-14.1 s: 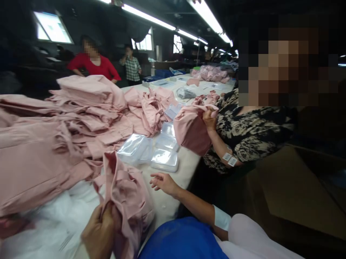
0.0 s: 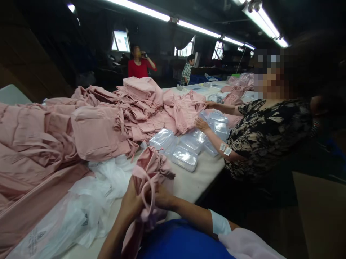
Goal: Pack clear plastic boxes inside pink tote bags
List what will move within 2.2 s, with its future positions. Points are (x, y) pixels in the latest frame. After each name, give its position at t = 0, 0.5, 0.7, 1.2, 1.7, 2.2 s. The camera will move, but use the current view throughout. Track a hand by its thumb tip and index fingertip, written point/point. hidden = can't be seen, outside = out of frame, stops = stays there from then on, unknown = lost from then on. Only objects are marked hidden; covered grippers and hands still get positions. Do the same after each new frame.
pink tote bag: (147, 187) (145, 198) (147, 195) (147, 203) (147, 203) (147, 206)
left hand: (149, 184)/(141, 173) (118, 197)/(118, 192) (123, 192)/(124, 187) (132, 185)/(132, 192) (137, 187)/(138, 193) (138, 192)/(137, 201)
right hand: (143, 190)/(147, 195) (173, 176)/(174, 181) (172, 176)/(173, 179) (139, 188)/(135, 182) (136, 184)/(137, 183) (143, 182)/(142, 186)

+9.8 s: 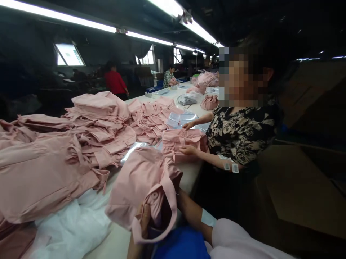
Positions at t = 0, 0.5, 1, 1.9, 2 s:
pink tote bag: (143, 193) (156, 202) (122, 220) (109, 238) (107, 239)
left hand: (147, 200)/(148, 202) (149, 204)/(146, 197) (100, 213)/(100, 209) (91, 233)/(102, 235) (72, 235)/(101, 225)

